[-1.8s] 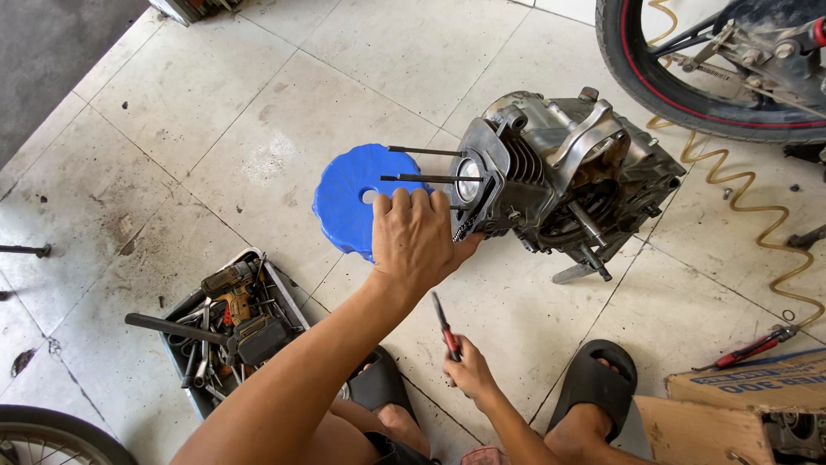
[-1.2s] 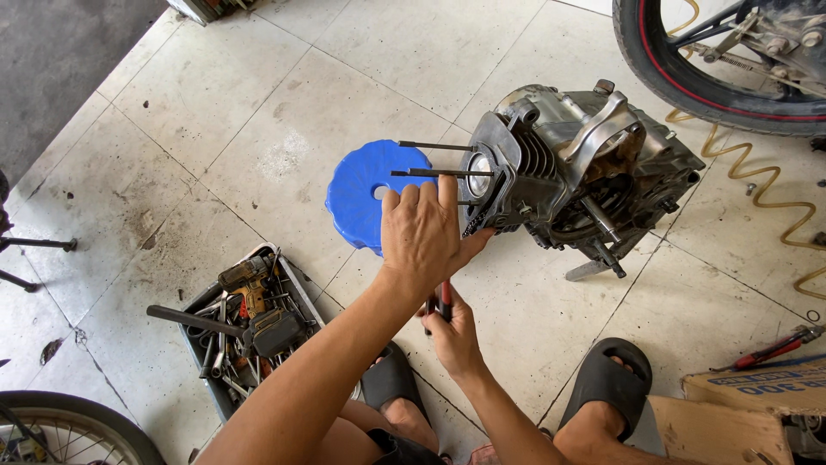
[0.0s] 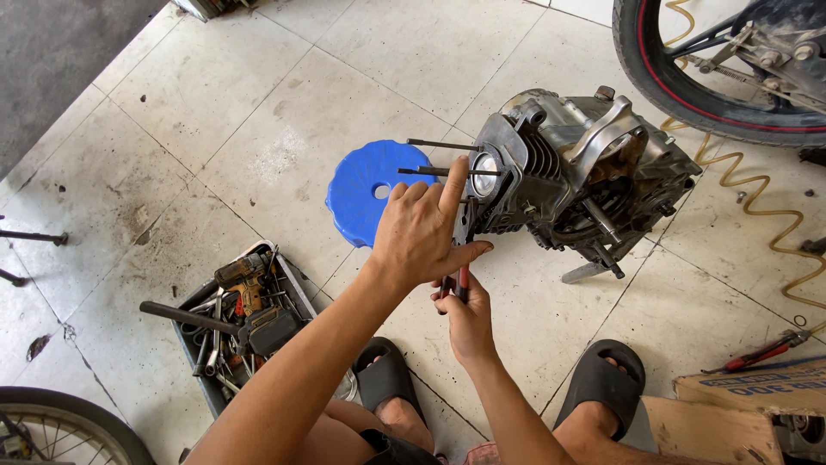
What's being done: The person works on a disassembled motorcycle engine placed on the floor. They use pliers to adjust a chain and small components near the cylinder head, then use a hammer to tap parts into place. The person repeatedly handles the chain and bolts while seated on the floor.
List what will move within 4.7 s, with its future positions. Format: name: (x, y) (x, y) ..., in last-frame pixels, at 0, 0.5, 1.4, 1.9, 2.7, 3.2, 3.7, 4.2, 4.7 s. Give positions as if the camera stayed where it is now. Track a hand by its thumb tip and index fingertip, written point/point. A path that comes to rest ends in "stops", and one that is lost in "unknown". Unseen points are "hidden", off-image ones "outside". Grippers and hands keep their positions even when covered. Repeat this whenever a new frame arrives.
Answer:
red and black handled pliers: (460, 269) (455, 270) (462, 267) (445, 287) (458, 278) (453, 284) (441, 312) (435, 354) (435, 354)
left hand: (490, 248)/(464, 156) (489, 247)/(467, 155) (480, 236)/(467, 158) (497, 257)/(464, 158) (499, 257)/(465, 158) (497, 257)/(467, 159) (489, 244)/(474, 165) (430, 220)/(428, 203) (489, 223)/(468, 191)
right hand: (439, 301)/(436, 276) (433, 302)/(429, 280) (445, 298)/(438, 277) (432, 307)/(426, 287) (441, 301)/(438, 285) (441, 303)/(439, 290) (457, 345)/(441, 332) (480, 318)/(480, 306) (515, 214)/(492, 190)

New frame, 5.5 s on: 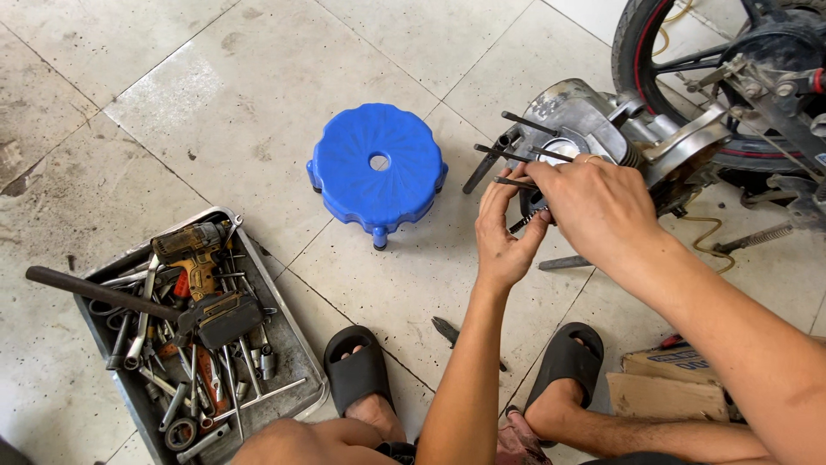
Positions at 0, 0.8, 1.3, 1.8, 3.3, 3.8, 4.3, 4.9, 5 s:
left hand: (548, 214)/(533, 178) (513, 176)/(473, 139) (513, 178)/(477, 140) (508, 177)/(478, 144) (532, 180)/(529, 191) (523, 180)/(523, 192) (516, 185)/(522, 192) (516, 187)/(522, 192) (523, 187)/(526, 194)
right hand: (557, 201)/(547, 186) (550, 194)/(543, 192) (546, 190)/(543, 186) (559, 192)/(534, 185) (591, 189)/(589, 178) (572, 258)/(559, 215) (557, 245)/(546, 191) (546, 239)/(543, 191) (546, 239)/(542, 190)

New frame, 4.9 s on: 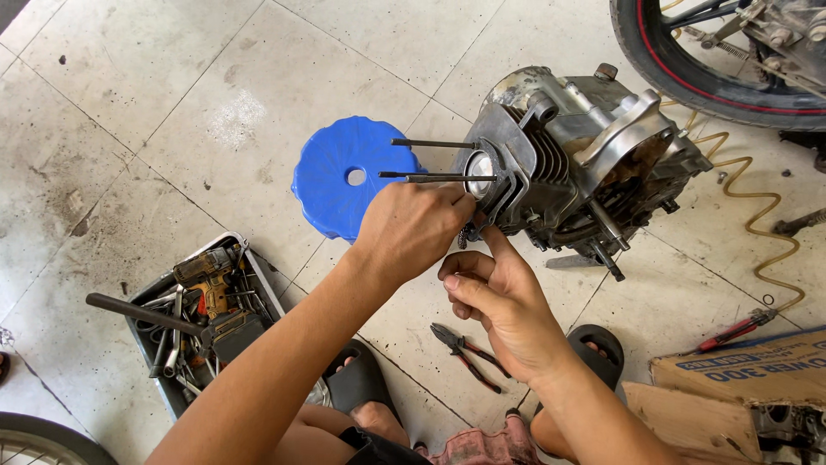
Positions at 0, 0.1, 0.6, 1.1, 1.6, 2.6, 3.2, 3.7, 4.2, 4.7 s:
left hand: (443, 213)/(448, 220) (448, 214)/(451, 222) (454, 217)/(455, 217) (457, 219)/(451, 223) (440, 218)/(437, 226) (425, 224)/(437, 231) (444, 209)/(451, 221) (448, 216)/(442, 227) (459, 208)/(455, 209) (450, 213)/(449, 221)
right hand: (449, 280)/(458, 222) (449, 280)/(456, 220) (442, 278)/(460, 221) (444, 286)/(468, 220) (437, 294)/(475, 218) (443, 297)/(473, 216) (442, 293)/(485, 214) (448, 281)/(472, 209) (442, 279)/(473, 204) (548, 247)/(555, 236)

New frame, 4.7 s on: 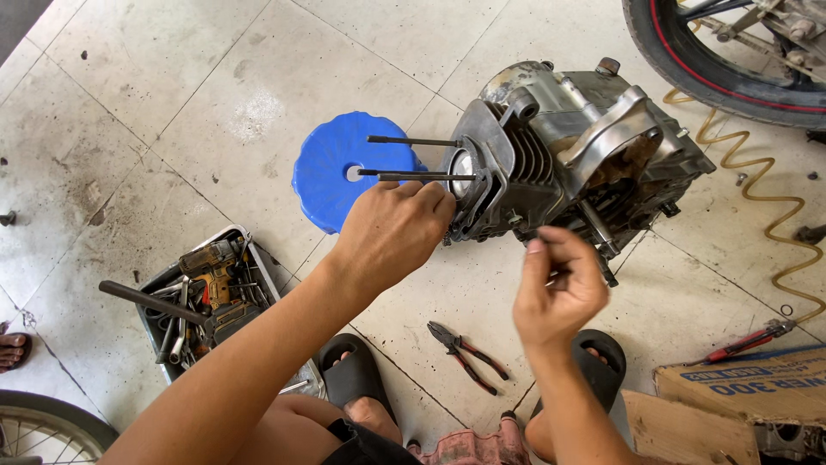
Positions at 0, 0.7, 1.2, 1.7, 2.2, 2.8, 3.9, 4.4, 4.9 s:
motorcycle engine block: (576, 155) (576, 155) (576, 155) (576, 155) (576, 155) (576, 155) (576, 155) (589, 97) (592, 99)
left hand: (432, 206)/(431, 215) (497, 236)/(455, 211) (494, 234)/(457, 208) (496, 233)/(459, 205) (434, 215)/(441, 223) (468, 198)/(467, 197) (432, 204)/(441, 222) (454, 142)/(459, 154) (454, 147)/(457, 156)
right hand: (532, 243)/(539, 232) (497, 233)/(533, 170) (514, 232)/(529, 174) (516, 235)/(530, 173) (517, 235)/(529, 175) (515, 228)/(532, 173) (509, 231)/(530, 168) (518, 176)/(540, 104) (518, 172)/(542, 101)

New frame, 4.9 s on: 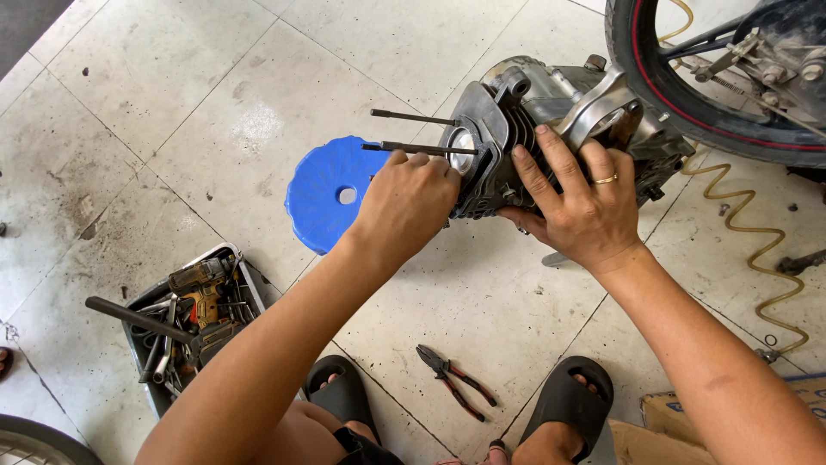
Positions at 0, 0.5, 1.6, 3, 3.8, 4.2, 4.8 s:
red and black handled pliers: (452, 377) (452, 377) (422, 260) (433, 256) (427, 263) (449, 344) (475, 344)
left hand: (436, 183)/(438, 191) (413, 200)/(398, 202) (380, 186)/(354, 118) (388, 168)/(376, 192) (388, 173)/(377, 189) (399, 215)/(403, 195) (431, 197)/(432, 204)
right hand: (494, 211)/(516, 147) (460, 404)/(468, 361) (406, 312)/(403, 267) (415, 309)/(413, 266) (416, 315)/(407, 270) (464, 367)/(457, 339) (466, 233)/(514, 151)

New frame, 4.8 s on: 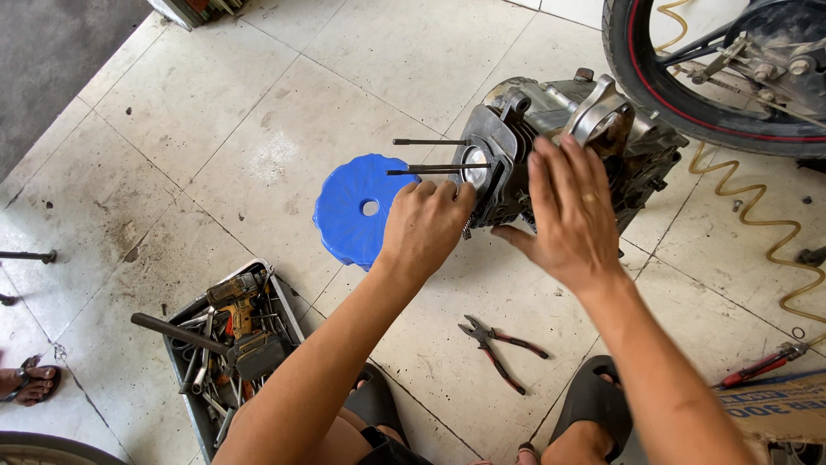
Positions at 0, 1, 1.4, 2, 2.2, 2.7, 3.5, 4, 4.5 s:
left hand: (454, 197)/(455, 204) (456, 197)/(467, 198) (465, 203)/(468, 199) (448, 205)/(450, 214) (457, 202)/(455, 212) (469, 203)/(464, 199) (467, 206)/(461, 206) (448, 209)/(448, 217) (465, 211)/(461, 210)

